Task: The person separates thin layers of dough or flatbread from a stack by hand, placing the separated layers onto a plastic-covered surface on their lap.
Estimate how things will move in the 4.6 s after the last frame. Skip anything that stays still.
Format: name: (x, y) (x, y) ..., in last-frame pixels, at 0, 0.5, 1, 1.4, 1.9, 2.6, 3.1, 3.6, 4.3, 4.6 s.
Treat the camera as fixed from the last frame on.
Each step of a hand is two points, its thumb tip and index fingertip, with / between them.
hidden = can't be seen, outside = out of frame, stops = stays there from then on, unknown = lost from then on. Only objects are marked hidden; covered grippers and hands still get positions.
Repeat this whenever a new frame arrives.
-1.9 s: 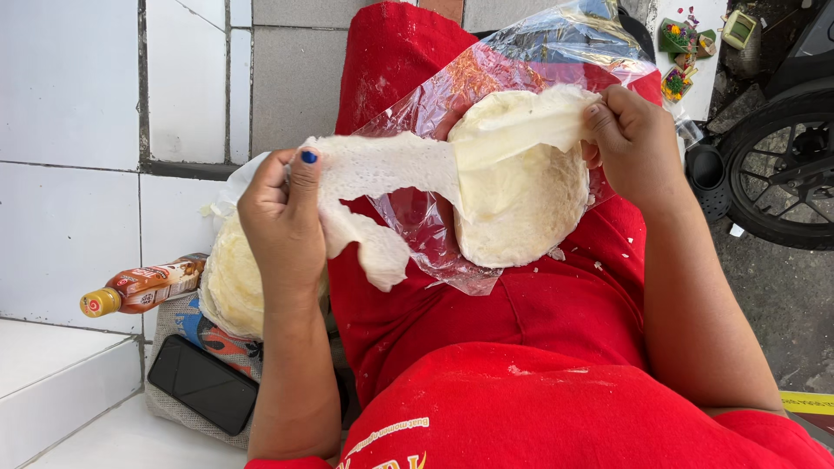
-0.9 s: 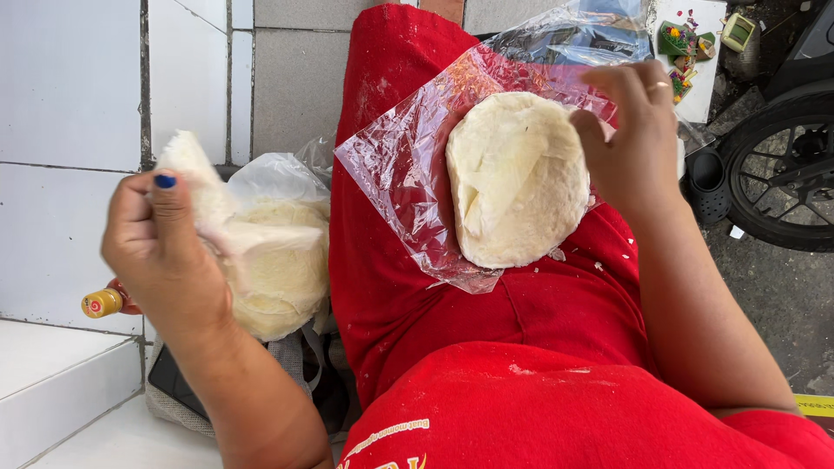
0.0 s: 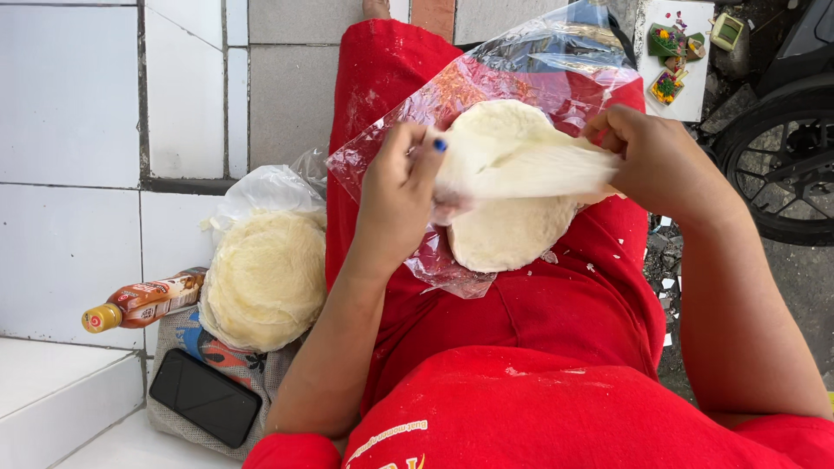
thin dough wrapper: (456, 182) (509, 201) (493, 188) (459, 193) (432, 179) (527, 232) (513, 202) (478, 197) (386, 194) (230, 201)
thin dough wrapper: (554, 167) (586, 164) (630, 129) (658, 117) (492, 150) (492, 150) (492, 150) hidden hidden hidden
left hand: (440, 139)/(444, 147) (510, 195)/(486, 198) (486, 159)/(464, 193) (446, 164)/(429, 199) (428, 155)/(438, 197) (506, 217)/(544, 206) (466, 199)/(464, 203) (488, 215)/(452, 107) (341, 181)/(371, 142) (158, 216)/(174, 186)
right hand: (606, 179)/(590, 143) (605, 173)/(617, 153) (665, 130)/(690, 132) (708, 80)/(723, 62) (450, 231)/(438, 196) (576, 246)/(547, 216) (526, 160)/(534, 150) (507, 155)/(496, 156) (540, 130)/(525, 119) (623, 113)/(587, 101)

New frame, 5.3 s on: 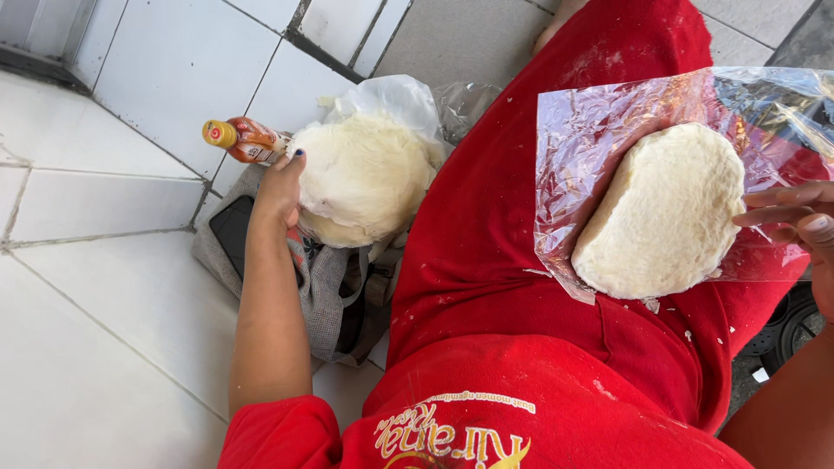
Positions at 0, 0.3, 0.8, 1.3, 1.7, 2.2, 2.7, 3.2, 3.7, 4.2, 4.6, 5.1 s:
stack of round dough wrappers: (662, 212) (662, 212) (662, 212) (662, 212) (662, 212) (662, 212) (662, 212) (662, 212) (662, 212) (662, 212) (663, 230) (706, 224)
clear plastic sheet: (658, 120) (658, 120) (658, 120) (658, 120) (658, 120) (658, 120) (658, 120) (658, 120) (658, 120) (658, 120) (658, 120) (652, 137)
thin dough wrapper: (354, 169) (365, 180) (373, 160) (374, 166) (371, 166) (378, 161) (379, 170) (380, 167) (354, 176) stops
left hand: (301, 150)/(290, 155) (328, 154)/(324, 140) (343, 154)/(319, 150) (345, 170)/(314, 169) (349, 171)/(307, 166) (330, 165)/(308, 174) (331, 166)/(311, 178) (344, 165)/(332, 161) (311, 177)/(295, 168) (453, 104)/(455, 103) (701, 192)/(704, 186) (710, 196)/(715, 161)
right hand: (800, 213)/(772, 202) (799, 224)/(766, 207) (804, 225)/(779, 205) (790, 229)/(769, 216) (789, 232)/(767, 217) (749, 222)/(737, 208) (778, 209)/(763, 207) (778, 207)/(765, 205) (768, 203)/(756, 206) (759, 199)/(744, 199) (699, 172)/(728, 134) (794, 177)/(814, 164)

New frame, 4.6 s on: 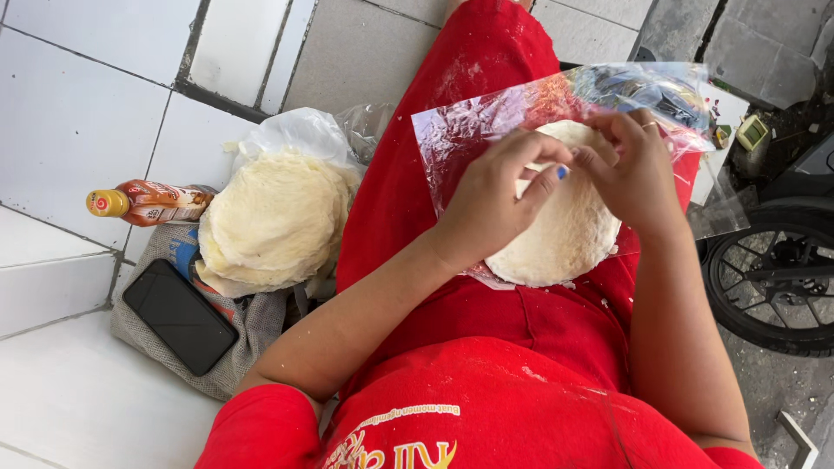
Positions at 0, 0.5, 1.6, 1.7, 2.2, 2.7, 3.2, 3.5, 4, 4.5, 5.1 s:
stack of round dough wrappers: (560, 211) (589, 200) (583, 209) (579, 208) (568, 205) (564, 196) (557, 208) (553, 202) (561, 220) (538, 200) (527, 208)
clear plastic sheet: (560, 111) (549, 126) (590, 123) (587, 120) (582, 122) (560, 114) (571, 122) (534, 120) (586, 141) (575, 110) (590, 122)
left hand: (564, 176)/(566, 169) (564, 180)/(569, 146) (539, 175)/(553, 158) (541, 180)/(553, 161) (534, 186)/(538, 162) (531, 156)/(542, 145) (517, 161)/(527, 157) (517, 173)/(518, 147) (565, 168)/(571, 168) (525, 139)/(522, 158) (526, 137)/(526, 146)
right hand: (577, 154)/(591, 117) (644, 146)/(657, 132) (668, 194)/(636, 164) (657, 190)/(635, 168) (657, 176)/(635, 159) (635, 180)/(628, 162) (646, 202)/(633, 190) (628, 197)/(618, 185) (633, 165)/(616, 158) (565, 154)/(578, 122) (561, 150)/(567, 159)

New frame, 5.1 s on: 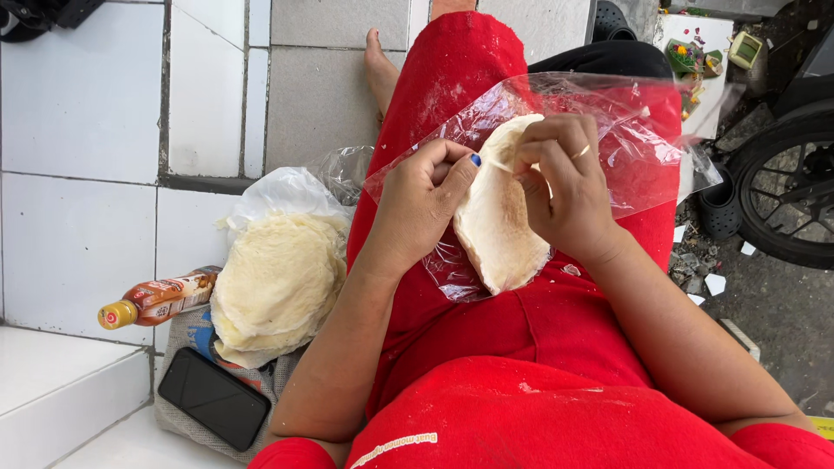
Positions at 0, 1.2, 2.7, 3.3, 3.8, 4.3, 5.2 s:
stack of round dough wrappers: (502, 215) (515, 216) (547, 191) (514, 180) (511, 181) (508, 211) (510, 204)
clear plastic sheet: (547, 107) (596, 113) (570, 122) stops
thin dough wrapper: (506, 163) (511, 199) (532, 234) (571, 257) (587, 327) (445, 302) (280, 273)
left hand: (471, 155)/(477, 161) (482, 149)/(476, 164) (507, 168)/(506, 145) (536, 266)/(547, 269) (560, 327)/(547, 344) unknown
right hand: (508, 159)/(517, 166) (533, 197)/(538, 199) (585, 259)/(579, 253) (583, 199)/(556, 173) (552, 219)/(540, 184) (556, 216)/(537, 184) (571, 203)/(565, 193)

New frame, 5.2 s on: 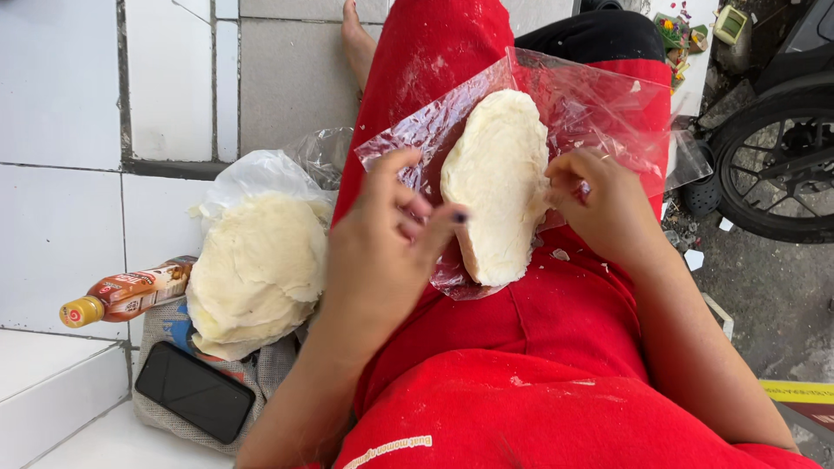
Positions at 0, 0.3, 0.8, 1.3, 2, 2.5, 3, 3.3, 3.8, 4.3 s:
stack of round dough wrappers: (496, 186) (491, 182) (491, 174) (492, 177) (524, 174) (524, 158) (530, 159) (515, 173) stops
clear plastic sheet: (554, 130) (554, 130) (567, 132) (575, 122) (474, 130) stops
torn strip of dough wrapper: hidden hidden hidden (549, 220) (554, 228) (552, 249) (576, 276) (595, 305) (464, 264) (523, 243)
left hand: (437, 205)/(404, 162) (443, 213)/(435, 152) (422, 183)/(419, 135) (419, 178)/(419, 134) (489, 177)/(520, 141) (541, 194)/(567, 162) (572, 238)/(569, 210) (563, 298)/(573, 290) (316, 258)/(331, 251) (242, 249)/(237, 254)
right hand: (558, 184)/(553, 173) (551, 216)/(543, 208) (542, 215)/(544, 210) (559, 222)/(556, 209) (551, 244)/(560, 239) (559, 251)/(558, 249) (597, 285)/(591, 282) (618, 277)/(605, 283) (514, 260)/(507, 240) (543, 238)/(541, 222)

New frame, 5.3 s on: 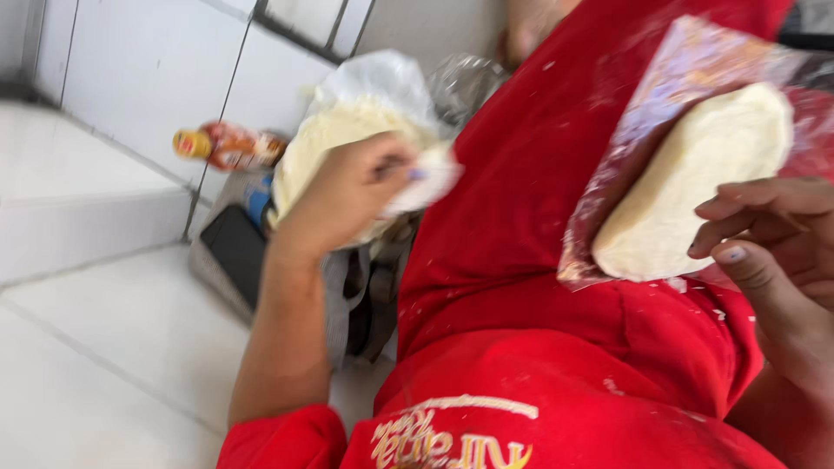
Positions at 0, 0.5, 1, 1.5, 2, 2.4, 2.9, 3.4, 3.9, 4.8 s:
stack of round dough wrappers: (691, 180) (691, 180) (706, 172) (703, 173) (704, 171) (669, 172) (637, 164) (610, 170) stops
clear plastic sheet: (665, 111) (665, 111) (665, 111) (665, 111) (665, 111) (782, 171) (769, 148) (712, 146) (735, 146) (725, 149)
left hand: (423, 182)/(427, 182) (568, 118)/(576, 109) (673, 184)/(663, 163) (634, 169)/(646, 141) (655, 172)/(648, 143) (605, 160)/(609, 148) (561, 142)/(564, 132) (611, 102)/(634, 56) (618, 62)/(610, 68) (638, 78)/(640, 59)
right hand: (717, 248)/(734, 192) (718, 228)/(724, 200) (667, 234)/(682, 182) (631, 247)/(652, 176) (635, 254)/(632, 201) (660, 240)/(665, 186) (650, 207)/(639, 179) (707, 132)/(751, 70) (709, 142)/(754, 72) (707, 145)/(756, 74)

